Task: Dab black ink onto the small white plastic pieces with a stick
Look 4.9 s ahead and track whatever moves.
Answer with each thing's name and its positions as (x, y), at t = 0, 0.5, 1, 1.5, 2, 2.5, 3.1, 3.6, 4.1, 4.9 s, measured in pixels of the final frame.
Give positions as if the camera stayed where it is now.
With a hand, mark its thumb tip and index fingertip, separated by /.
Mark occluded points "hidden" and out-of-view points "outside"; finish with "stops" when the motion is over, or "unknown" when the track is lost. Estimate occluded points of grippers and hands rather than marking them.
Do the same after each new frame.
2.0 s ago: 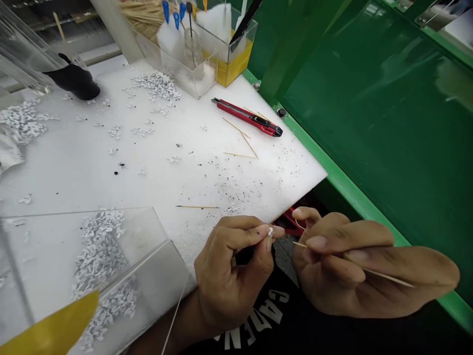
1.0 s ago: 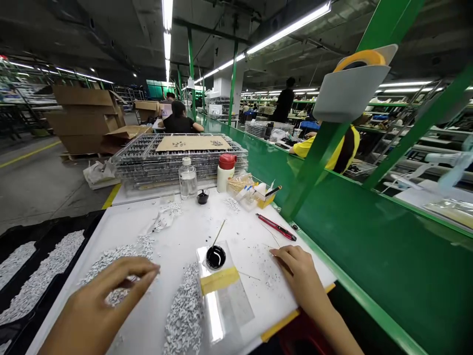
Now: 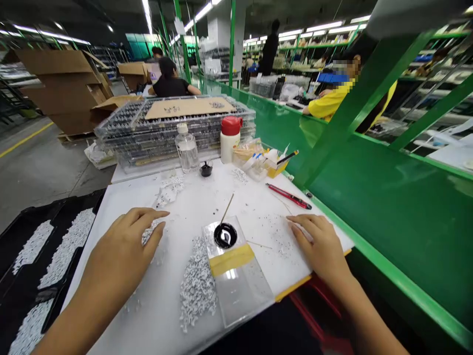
wooden stick with black tip: (259, 245) (254, 249) (261, 238) (276, 222) (258, 177) (206, 167) hidden hidden hidden (222, 154)
crumpled white tissue: (169, 194) (169, 194) (169, 194) (169, 194) (168, 198) (183, 181) (194, 189) (186, 183) (169, 194) (168, 194)
left hand: (159, 225)/(165, 218) (161, 256)/(166, 240) (156, 254)/(164, 253) (162, 255)/(166, 252) (166, 196)/(163, 193) (181, 176)/(178, 175) (192, 185)/(187, 190) (178, 182)/(186, 188) (167, 190)/(167, 192) (151, 183)/(151, 176)
right hand: (287, 230)/(288, 223) (256, 249)/(255, 249) (262, 237)/(261, 244) (271, 222)/(270, 231) (253, 174)/(257, 173) (201, 173)/(204, 168) (203, 162)/(205, 166) (192, 193)/(198, 191) (200, 186)/(205, 186) (213, 159)/(214, 154)

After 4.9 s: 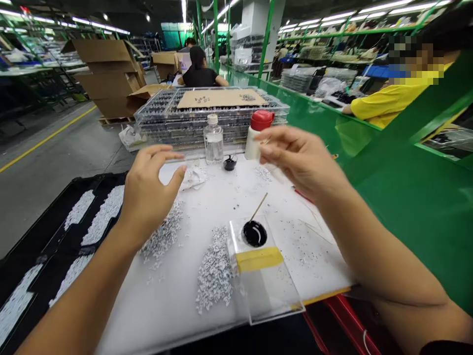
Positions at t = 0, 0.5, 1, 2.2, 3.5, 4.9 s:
wooden stick with black tip: (265, 142) (293, 182) (316, 215) (301, 225) hidden (285, 257)
left hand: (185, 166)/(184, 158) (195, 245)/(193, 236) (200, 252)/(206, 246) (197, 249)/(196, 251) (237, 254)/(247, 255) (239, 256)/(248, 254)

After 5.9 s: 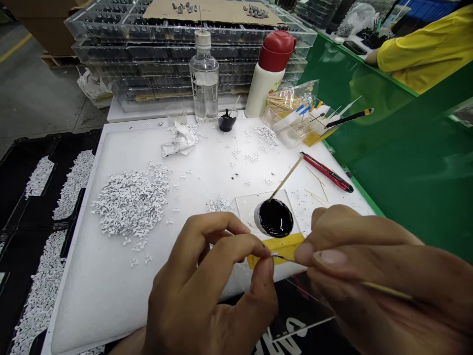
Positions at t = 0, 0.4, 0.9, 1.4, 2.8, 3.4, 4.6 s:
wooden stick with black tip: (344, 277) (344, 277) (343, 276) hidden (348, 275) (357, 277) hidden
right hand: (287, 282)/(324, 259) (287, 287)/(315, 257) (315, 283)/(331, 267) unknown

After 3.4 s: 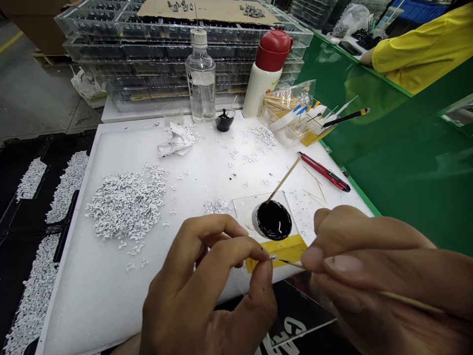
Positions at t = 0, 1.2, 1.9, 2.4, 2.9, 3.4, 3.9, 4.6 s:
wooden stick with black tip: hidden hidden (335, 238) (370, 279) (347, 285) (347, 284) (347, 232) (372, 276)

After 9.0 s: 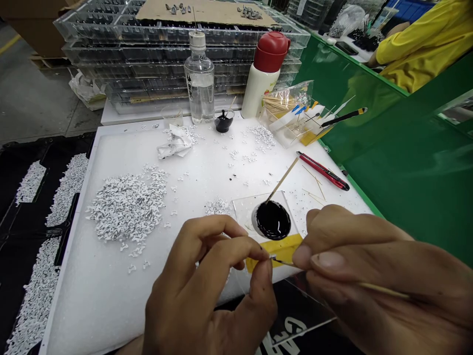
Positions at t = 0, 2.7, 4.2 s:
left hand: (246, 253)/(260, 256) (188, 203)/(192, 209) (157, 161)/(156, 167)

